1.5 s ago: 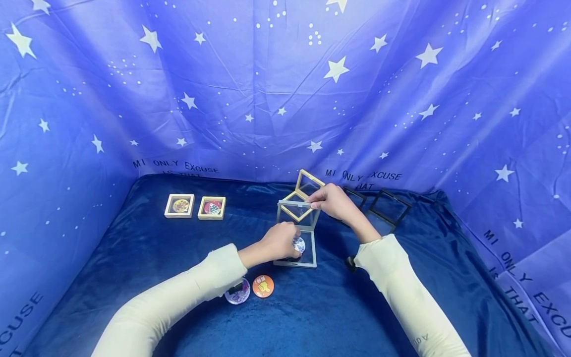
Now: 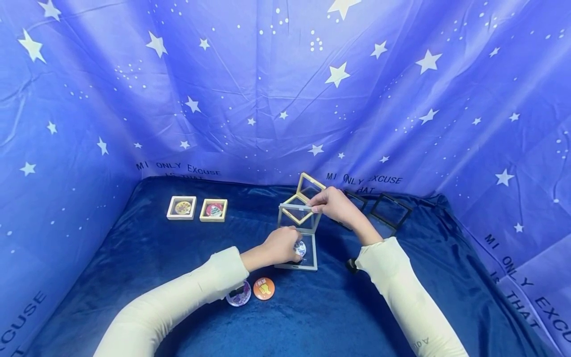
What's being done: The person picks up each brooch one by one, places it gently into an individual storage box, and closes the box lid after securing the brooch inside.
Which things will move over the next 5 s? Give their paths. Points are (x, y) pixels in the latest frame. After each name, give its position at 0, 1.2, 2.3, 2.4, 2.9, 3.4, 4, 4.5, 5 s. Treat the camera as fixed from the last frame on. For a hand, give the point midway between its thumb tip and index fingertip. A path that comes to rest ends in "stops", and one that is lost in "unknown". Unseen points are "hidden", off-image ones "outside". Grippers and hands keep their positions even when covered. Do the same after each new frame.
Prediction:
left hand: (309, 252) (309, 202) (293, 206) (292, 207) (290, 213) (289, 212) (289, 215) (289, 217) (289, 224)
right hand: (317, 209) (318, 202) (320, 210) (321, 210) (320, 214) (317, 210) (317, 214) (316, 217) (315, 223)

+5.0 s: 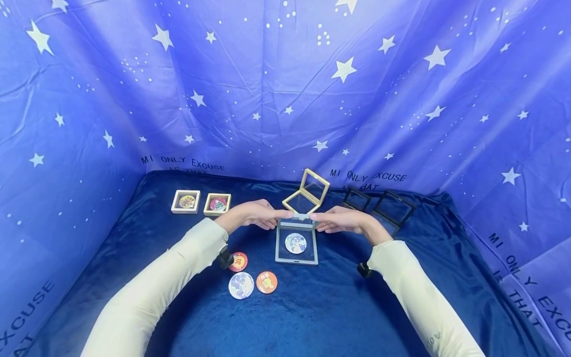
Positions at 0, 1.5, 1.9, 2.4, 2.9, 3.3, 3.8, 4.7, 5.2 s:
left hand: (293, 220) (294, 239) (293, 242) (290, 247) stops
right hand: (319, 220) (318, 236) (317, 239) (316, 241) (316, 244) (316, 249) stops

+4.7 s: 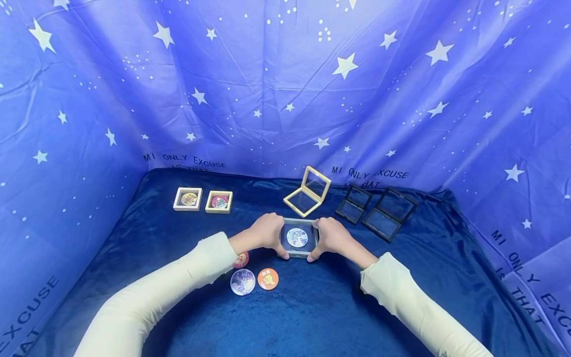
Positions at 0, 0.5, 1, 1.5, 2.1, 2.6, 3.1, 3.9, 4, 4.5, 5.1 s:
gray hinged display box: (298, 238) (298, 238) (298, 238) (299, 239) (298, 240) (299, 240) (298, 239) (298, 239) (298, 239) (295, 239) (279, 227)
blue and white round brooch: (297, 237) (297, 237) (297, 237) (297, 237) (297, 237) (297, 237) (297, 237) (297, 237) (297, 237) (294, 239) (279, 227)
left hand: (292, 247) (292, 247) (292, 248) (292, 248) (292, 238) (286, 239) (288, 245) (288, 243) (288, 243) (285, 242) (269, 230)
right hand: (317, 248) (317, 247) (317, 246) (317, 244) (318, 229) (333, 180) (336, 179) (334, 182) (334, 182) (334, 180) (342, 177)

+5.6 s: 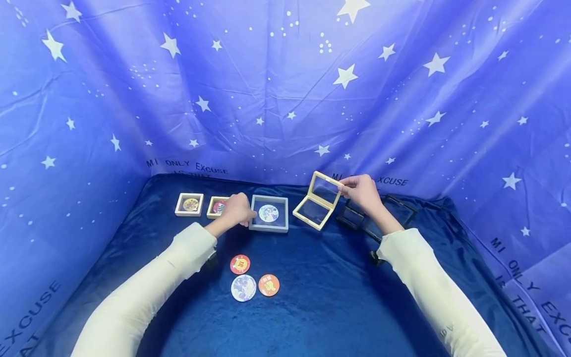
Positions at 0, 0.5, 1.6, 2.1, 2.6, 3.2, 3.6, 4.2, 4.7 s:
pale yellow hinged display box: (319, 201) (312, 216) (304, 238) stops
left hand: (259, 219) (254, 213) (250, 213) (249, 214) (249, 213) (250, 208) (272, 225) (282, 268) (274, 289)
right hand: (346, 186) (338, 198) (326, 217) stops

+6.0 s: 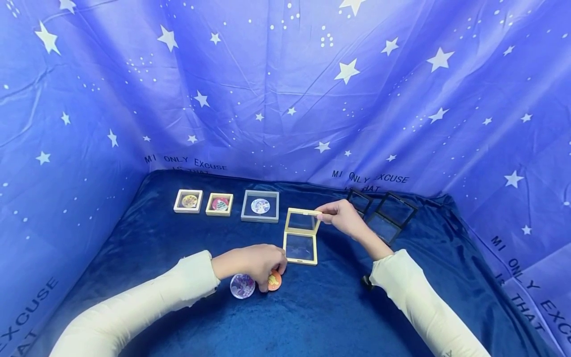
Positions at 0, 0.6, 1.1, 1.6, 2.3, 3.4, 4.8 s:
orange round brooch: (273, 281) (289, 255) (296, 239) stops
left hand: (278, 285) (296, 260) (306, 242) (308, 242) (307, 251) (308, 252) (310, 205)

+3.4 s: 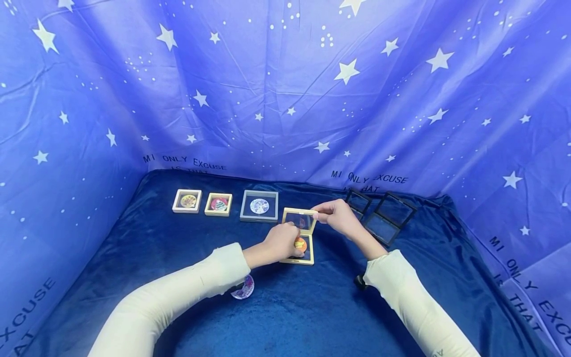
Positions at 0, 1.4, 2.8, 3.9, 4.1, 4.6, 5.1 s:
left hand: (308, 252) (310, 205) (295, 217) (295, 215) (295, 216) stops

